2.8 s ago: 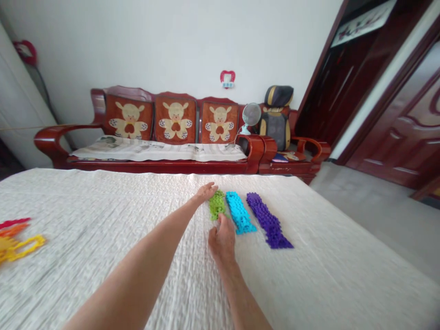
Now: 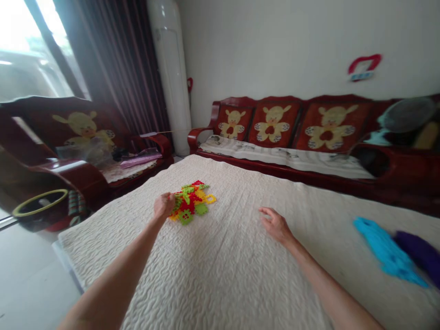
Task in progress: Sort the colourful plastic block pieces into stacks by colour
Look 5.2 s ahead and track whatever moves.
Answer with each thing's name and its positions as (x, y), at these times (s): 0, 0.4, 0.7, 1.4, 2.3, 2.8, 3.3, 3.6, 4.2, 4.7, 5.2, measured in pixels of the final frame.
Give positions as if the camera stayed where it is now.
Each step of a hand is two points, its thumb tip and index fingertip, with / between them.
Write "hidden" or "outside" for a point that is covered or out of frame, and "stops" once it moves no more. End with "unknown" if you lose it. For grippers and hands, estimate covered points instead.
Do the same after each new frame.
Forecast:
stack of light blue block pieces: (386, 250) (386, 250) (386, 247) (382, 249) (358, 244) (289, 233) (210, 198) (193, 186) (182, 193) stops
left hand: (171, 196)/(171, 197) (210, 196)/(210, 193) (266, 207)/(267, 202) unknown
right hand: (262, 217)/(256, 210) (366, 267)/(356, 253) (395, 276)/(411, 259) (395, 278)/(410, 262) (377, 265)/(394, 251) (300, 251)/(304, 232) (208, 210)/(217, 195) (189, 193)/(196, 181) (198, 191)/(199, 181) (220, 204)/(218, 196) (339, 265)/(327, 247)

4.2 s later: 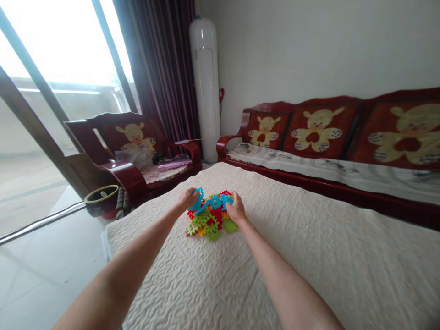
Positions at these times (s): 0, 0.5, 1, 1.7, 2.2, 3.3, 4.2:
stack of purple block pieces: outside outside outside outside outside outside (241, 227)
left hand: (198, 193)/(198, 192) (192, 212)/(190, 206) (240, 220)/(239, 216) outside outside outside (237, 212)/(233, 201)
right hand: (228, 204)/(229, 192) (254, 223)/(251, 212) outside unknown

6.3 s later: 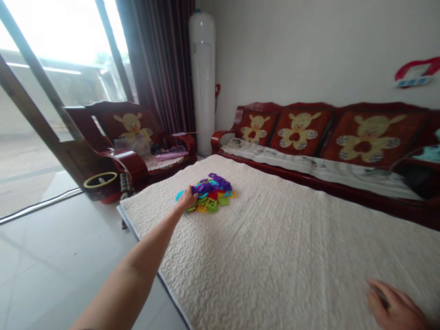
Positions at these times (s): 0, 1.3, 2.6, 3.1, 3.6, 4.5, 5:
pile of mixed-colour block pieces: (208, 194) (208, 194) hidden (222, 208) (238, 218) (268, 243) (265, 232)
left hand: (196, 194)/(192, 188) (182, 182)/(184, 185) unknown

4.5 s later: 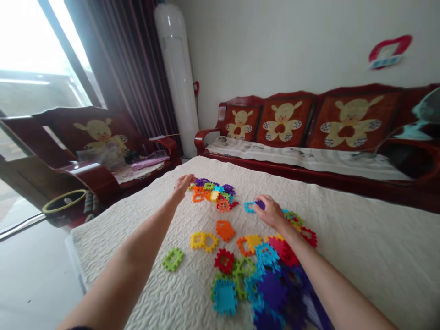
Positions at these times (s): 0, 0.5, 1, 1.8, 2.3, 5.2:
pile of mixed-colour block pieces: (261, 257) (256, 243) (256, 244) (264, 259) (269, 265) (286, 266)
right hand: (256, 204)/(254, 199) (215, 195)/(223, 181) (218, 205)/(220, 193) (277, 224)/(271, 222) (303, 229)/(303, 216) (308, 247)/(305, 239)

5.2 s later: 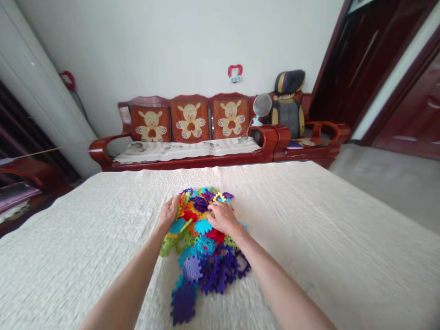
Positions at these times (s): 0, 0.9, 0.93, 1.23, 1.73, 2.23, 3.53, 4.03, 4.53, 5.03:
pile of mixed-colour block pieces: (203, 238) (212, 239) (211, 240) (211, 232) (215, 228) (218, 231) (212, 221) (219, 227) (222, 221) (217, 228)
right hand: (209, 215)/(208, 211) (185, 306)/(181, 274) (181, 316)/(177, 281) (171, 318)/(171, 291) (180, 295)/(181, 268) (201, 225)/(196, 213) (238, 207)/(240, 199) (235, 197)/(237, 191) (230, 198)/(234, 190) (224, 202)/(226, 190)

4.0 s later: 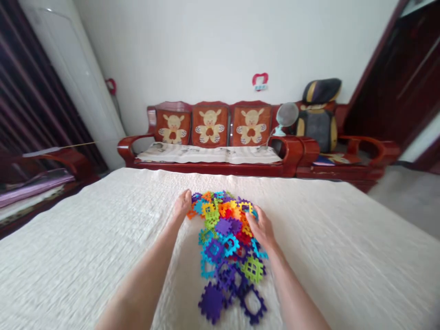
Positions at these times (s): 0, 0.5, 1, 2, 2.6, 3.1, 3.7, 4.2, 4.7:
right hand: (248, 212)/(251, 205) (243, 213)/(249, 204) (236, 215)/(240, 202) (249, 208)/(250, 203) (241, 210)/(239, 201) (246, 209)/(244, 204) (247, 208)/(243, 206) (248, 208)/(243, 212) (250, 207)/(244, 208)

